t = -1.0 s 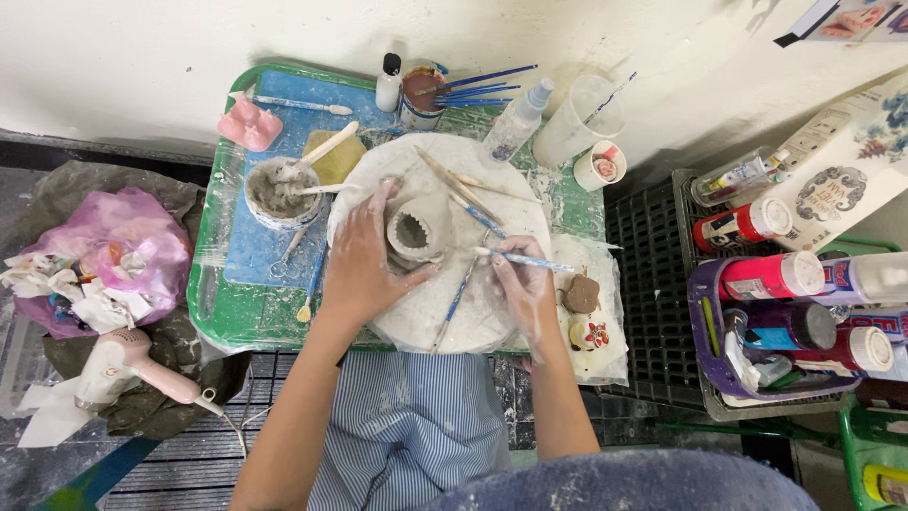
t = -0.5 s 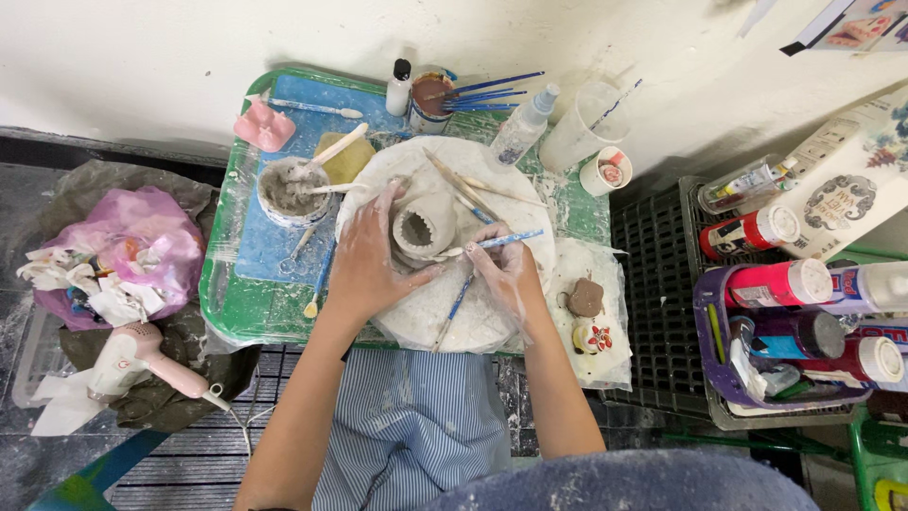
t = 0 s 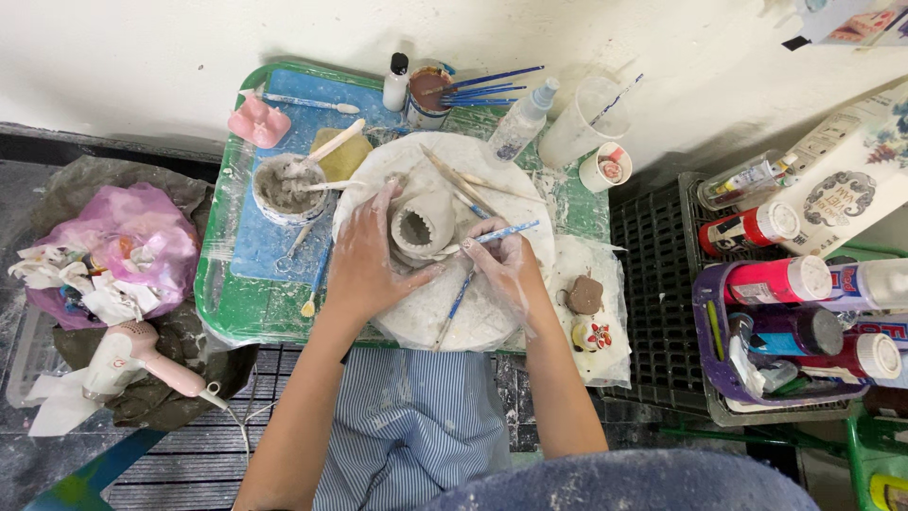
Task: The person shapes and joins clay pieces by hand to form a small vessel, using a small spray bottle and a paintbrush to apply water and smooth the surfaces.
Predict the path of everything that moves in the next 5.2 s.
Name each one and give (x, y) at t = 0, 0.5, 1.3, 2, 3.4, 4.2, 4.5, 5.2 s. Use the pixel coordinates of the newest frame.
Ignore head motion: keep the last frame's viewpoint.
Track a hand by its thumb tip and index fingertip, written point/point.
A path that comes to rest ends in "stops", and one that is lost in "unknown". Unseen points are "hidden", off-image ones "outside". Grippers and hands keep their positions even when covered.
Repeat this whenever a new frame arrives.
blue-handled clay brush: (492, 236) (501, 232) (491, 228) (488, 229) (545, 220) (479, 199) stops
small gray clay vessel: (420, 227) (425, 236) (427, 238) (428, 237) (428, 237) (432, 249) stops
left hand: (439, 273)/(390, 180) (449, 273)/(383, 197) (448, 276)/(382, 197) (453, 273)/(384, 194) (452, 275)/(381, 192) (455, 320)/(396, 235) stops
right hand: (468, 243)/(470, 239) (480, 242)/(481, 242) (475, 237)/(474, 234) (471, 240)/(470, 239) (525, 231)/(515, 237) (465, 271)/(472, 255) (467, 269)/(472, 253) (480, 261)/(480, 248)

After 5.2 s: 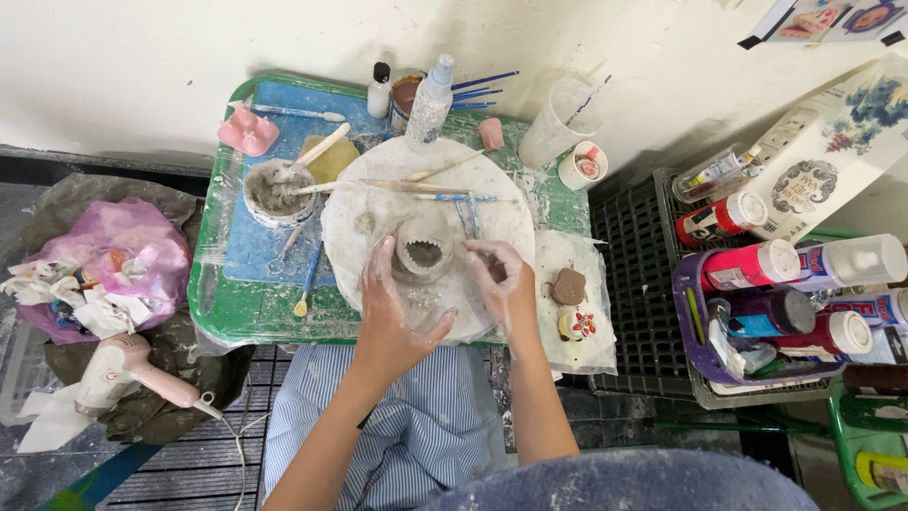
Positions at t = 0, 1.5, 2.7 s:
left hand: (451, 316)/(385, 241) (387, 321)/(355, 273) (384, 313)/(353, 281)
right hand: (469, 258)/(469, 246) (460, 280)/(470, 251) (462, 266)/(463, 251)

